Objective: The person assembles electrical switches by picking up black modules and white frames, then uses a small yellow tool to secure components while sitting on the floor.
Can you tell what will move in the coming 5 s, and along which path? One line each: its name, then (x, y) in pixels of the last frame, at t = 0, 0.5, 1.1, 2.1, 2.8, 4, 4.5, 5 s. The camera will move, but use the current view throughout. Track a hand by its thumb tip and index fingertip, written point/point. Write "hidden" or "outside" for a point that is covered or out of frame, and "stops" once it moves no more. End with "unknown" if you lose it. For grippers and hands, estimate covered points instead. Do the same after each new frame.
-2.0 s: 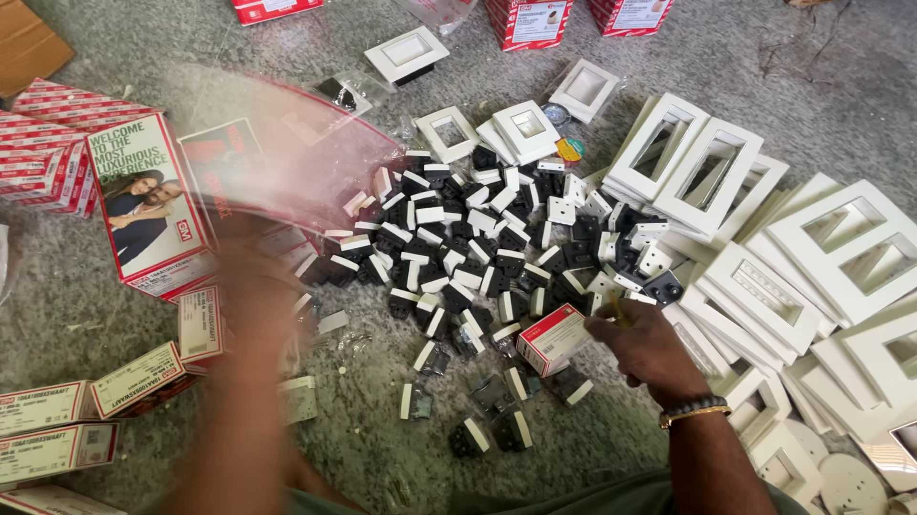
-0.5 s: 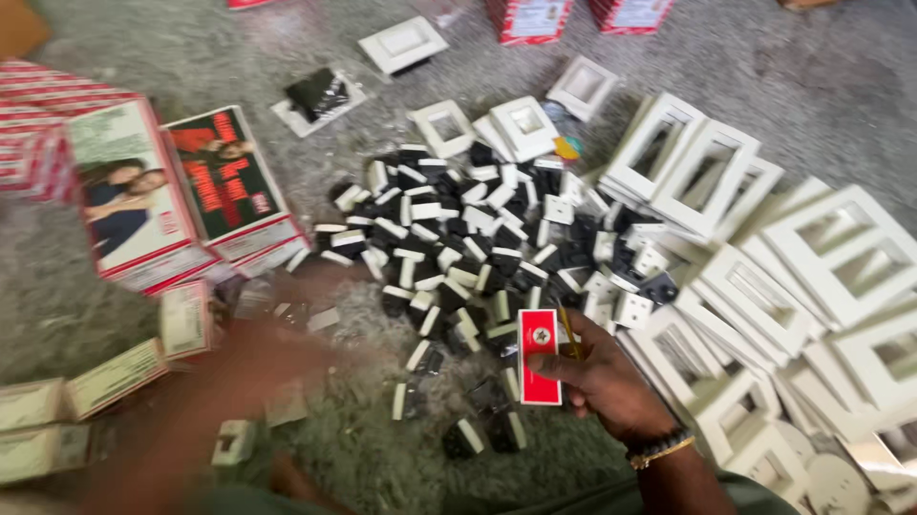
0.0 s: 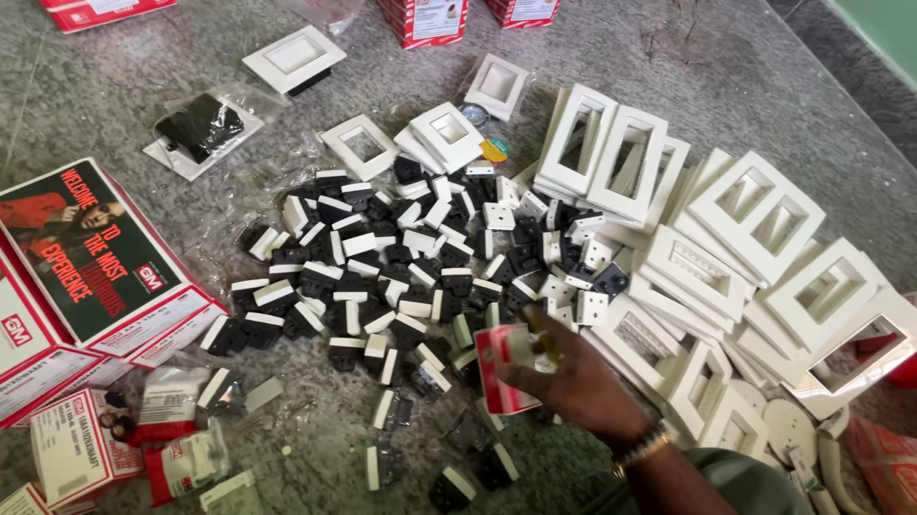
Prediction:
small yellow screwdriver: (546, 345) hidden hidden hidden (521, 334) (556, 323) (536, 331) (532, 346)
small red and white carton: (507, 368) (496, 374) (496, 374) (496, 346) (482, 370) (501, 354) stops
red and white open-flap box: hidden hidden (10, 401) outside stops
left hand: (145, 439)/(108, 367) (61, 464)/(34, 406) (37, 484)/(27, 442) (89, 481)/(26, 424) (483, 414)/(464, 318) (471, 395)/(459, 376) (478, 382)/(465, 368) (479, 380)/(460, 348)
right hand: (511, 368)/(536, 319) (557, 378)/(556, 385) (504, 384)/(500, 378) (478, 374)/(517, 336) (488, 372)/(479, 332) (518, 376)/(547, 314) (529, 391)/(541, 336) (520, 404)/(512, 325)

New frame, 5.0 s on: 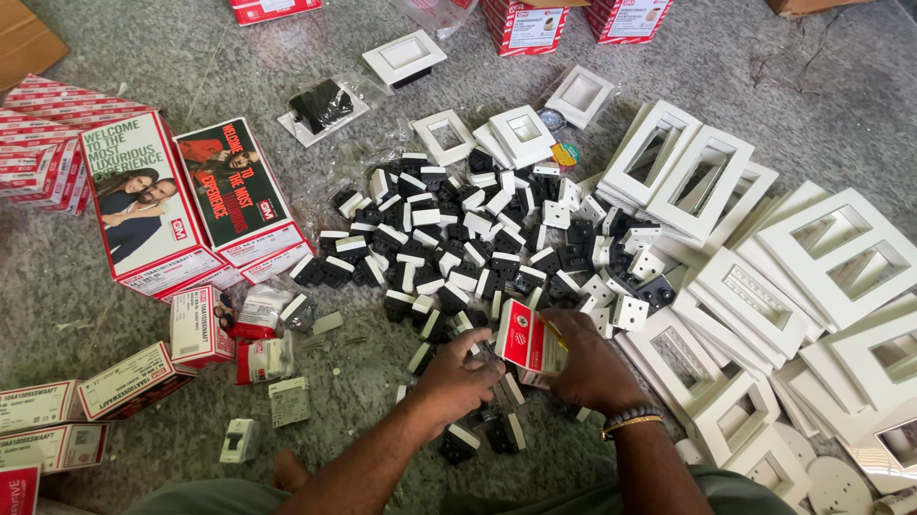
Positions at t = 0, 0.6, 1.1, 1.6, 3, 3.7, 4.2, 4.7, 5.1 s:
small yellow screwdriver: (557, 338) (563, 337) (556, 316) (586, 325) (472, 369) (489, 370) (510, 358) (533, 346) (548, 331)
small red and white carton: (532, 343) (526, 373) (537, 375) (371, 274) hidden hidden hidden hidden hidden
white and black socket module: hidden hidden hidden hidden (438, 334) (472, 353) (488, 364) (499, 370) (494, 354)
left hand: (502, 367)/(486, 335) (504, 350)/(511, 352) (511, 359)/(510, 341) (359, 280)/(356, 287) (419, 298)/(442, 319) (460, 313)/(460, 325) (489, 320)/(499, 360) (490, 313)/(514, 350) (514, 340)/(498, 352)
right hand: (542, 394)/(538, 316) (517, 377)/(569, 327) (556, 325)/(550, 334) (596, 335)/(587, 346) (486, 392)/(470, 383) (492, 387)/(484, 382) (520, 358)/(511, 366) (499, 377)/(487, 360) (515, 337)/(507, 350)

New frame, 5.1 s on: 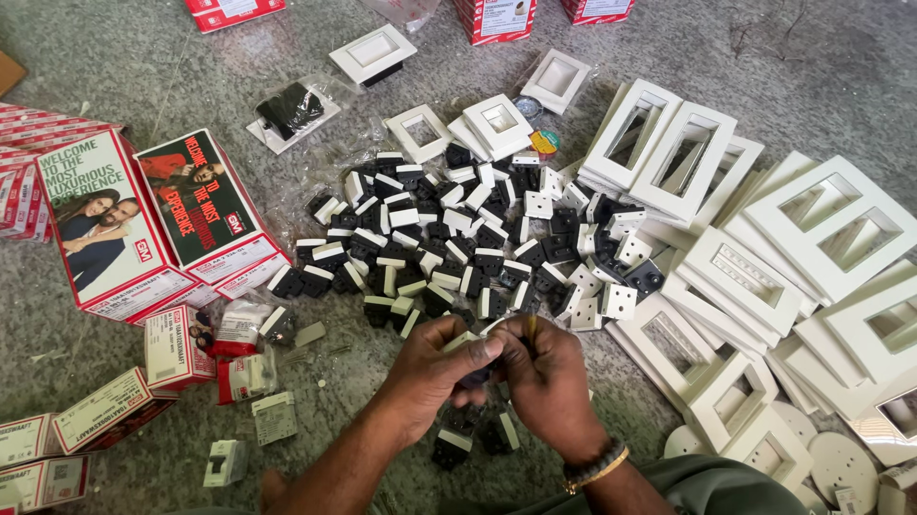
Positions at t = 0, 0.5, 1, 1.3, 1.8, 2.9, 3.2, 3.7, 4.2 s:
small yellow screwdriver: (530, 329) (557, 342) (581, 353) (608, 359) (549, 402) hidden hidden hidden (527, 338)
white and black socket module: (476, 358) (478, 371) (473, 346) (458, 335) (489, 354) (468, 369) (462, 373) (485, 353) hidden
left hand: (495, 341)/(481, 354) (484, 382)/(478, 355) (478, 345)/(481, 317) (462, 331)/(470, 307) (483, 354)/(484, 327) (451, 332)/(479, 326) (434, 332)/(448, 319) (427, 302)/(436, 325) (438, 300)/(467, 307)
right hand: (497, 338)/(490, 352) (512, 332)/(506, 351) (568, 301)/(550, 318) (591, 310)/(579, 317) (518, 330)/(513, 331) (445, 365)/(441, 365) (465, 348)/(455, 338) (467, 365)/(488, 355) (495, 353)/(492, 333)

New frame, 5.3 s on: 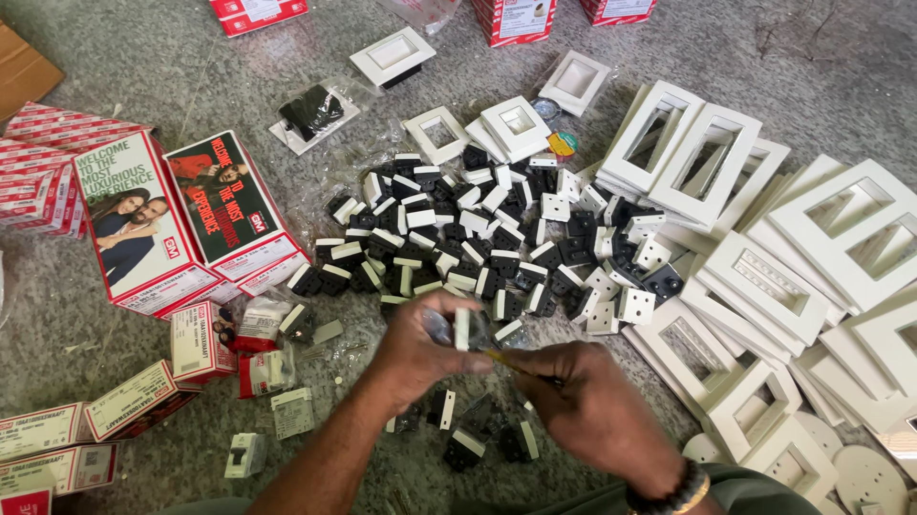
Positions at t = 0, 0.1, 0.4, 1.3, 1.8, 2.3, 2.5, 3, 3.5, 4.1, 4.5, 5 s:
small yellow screwdriver: (509, 362) (506, 361) (519, 358) (536, 352) (548, 340) (578, 321) (584, 317) (587, 328) (592, 322) (585, 326) (562, 322) (646, 306)
white and black socket module: (458, 329) (460, 331) (470, 341) (483, 374) (493, 344) (508, 351) (512, 345) (527, 367) hidden hidden hidden hidden
white and black socket module: hidden hidden hidden hidden hidden hidden hidden hidden (507, 380) (501, 343) (490, 344) (496, 353)
left hand: (487, 356)/(476, 310) (490, 362)/(479, 313) (494, 349)/(481, 325) (494, 379)/(491, 349) (493, 362)/(494, 344) (495, 348)/(509, 334) (493, 345)/(505, 328) (484, 315)/(481, 353) (508, 398)/(509, 375) (489, 353)/(504, 338) (518, 354)/(502, 336) (492, 366)/(493, 329)
right hand: (517, 385)/(495, 361) (515, 388)/(494, 362) (506, 364)/(488, 341) (520, 390)/(505, 360) (518, 350)/(523, 361) (537, 335)/(545, 348) (546, 332)/(550, 340) (558, 324)/(566, 328) (564, 325)/(551, 311) (535, 338)/(523, 341) (528, 330)/(516, 346) (617, 289)/(603, 300)

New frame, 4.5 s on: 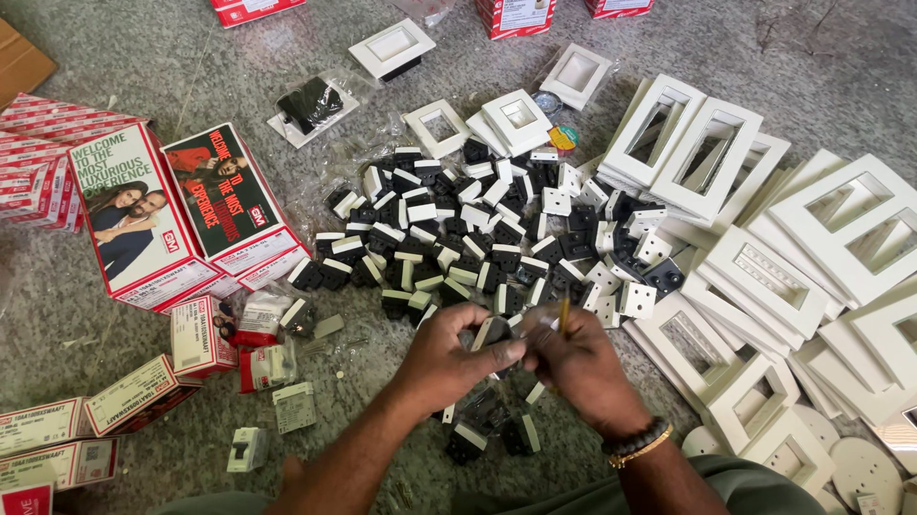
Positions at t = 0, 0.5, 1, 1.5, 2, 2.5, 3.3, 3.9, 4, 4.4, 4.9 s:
small yellow screwdriver: (563, 318) (647, 302) (481, 358) (476, 395) (550, 329) (538, 326) (488, 347) (508, 336) (516, 335) (550, 330) (552, 330)
white and black socket module: (491, 340) (498, 349) (484, 364) (470, 380) stops
white and black socket module: hidden hidden hidden hidden (498, 319) (488, 324) (457, 317) (478, 318) (523, 368) (495, 335) (499, 340)
crumpled clear plastic wrappers: hidden hidden (461, 331) (429, 320) (452, 360) (458, 370) (453, 362) (476, 371) (480, 372) (496, 378) (500, 389)
left hand: (519, 350)/(503, 332) (494, 362)/(494, 326) (477, 317)/(483, 321) (421, 290)/(415, 307) (476, 317)/(480, 321) (471, 300)/(492, 321) (434, 278)/(477, 310) (483, 310)/(489, 329) (526, 349)/(515, 361) (482, 305)/(494, 319) (519, 341)/(502, 321)
right hand: (530, 326)/(518, 342) (618, 285)/(604, 296) (478, 370)/(465, 357) (481, 435)/(491, 391) (524, 328)/(508, 297) (502, 348)/(500, 306) (497, 370)/(484, 364) (516, 348)/(501, 340) (543, 319)/(531, 310) (515, 346)/(514, 331) (522, 342)/(530, 354)

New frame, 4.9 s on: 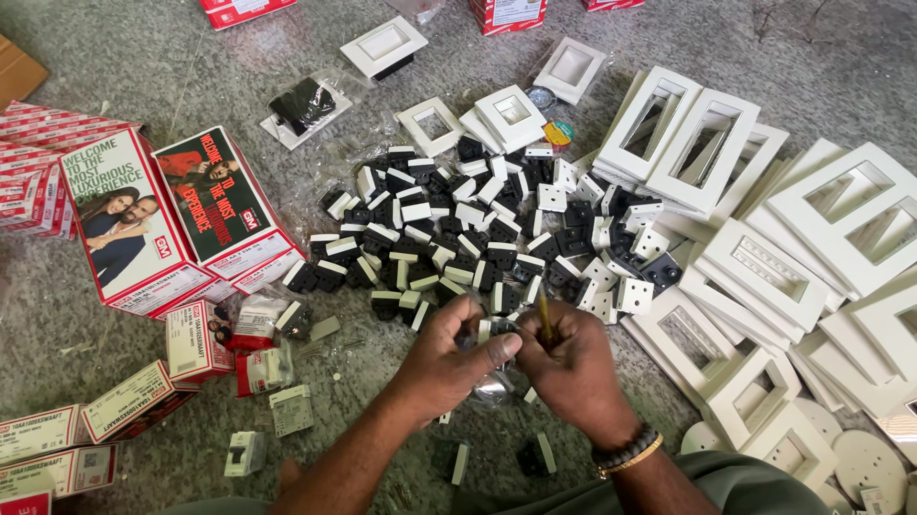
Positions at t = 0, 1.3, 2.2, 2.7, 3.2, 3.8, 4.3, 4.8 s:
small yellow screwdriver: (546, 325) (564, 308) (563, 312) (535, 324) (537, 329) (539, 335) (507, 339) (497, 341)
white and black socket module: (491, 336) (479, 307) (518, 326) (502, 344) (491, 350) stops
black and white module in clear wrap: hidden hidden hidden (526, 384) (526, 384) (509, 325) (467, 304) (467, 320)
crumpled clear plastic wrappers: (494, 385) (472, 367) (472, 344) (428, 340) (415, 335) (443, 404) (442, 370) (461, 388)
left hand: (512, 337)/(496, 317) (448, 287)/(474, 304) (485, 323)/(490, 314) (439, 312)/(420, 304) (446, 292)/(435, 304) (487, 317)/(496, 345) (470, 308)/(465, 309) (481, 318)/(477, 324)
right hand: (516, 337)/(524, 349) (537, 326)/(523, 300) (531, 345)/(523, 312) (511, 338)/(519, 351) (542, 380)/(554, 356) (510, 359)/(510, 317) (519, 358)/(504, 332) (512, 360)/(498, 351)

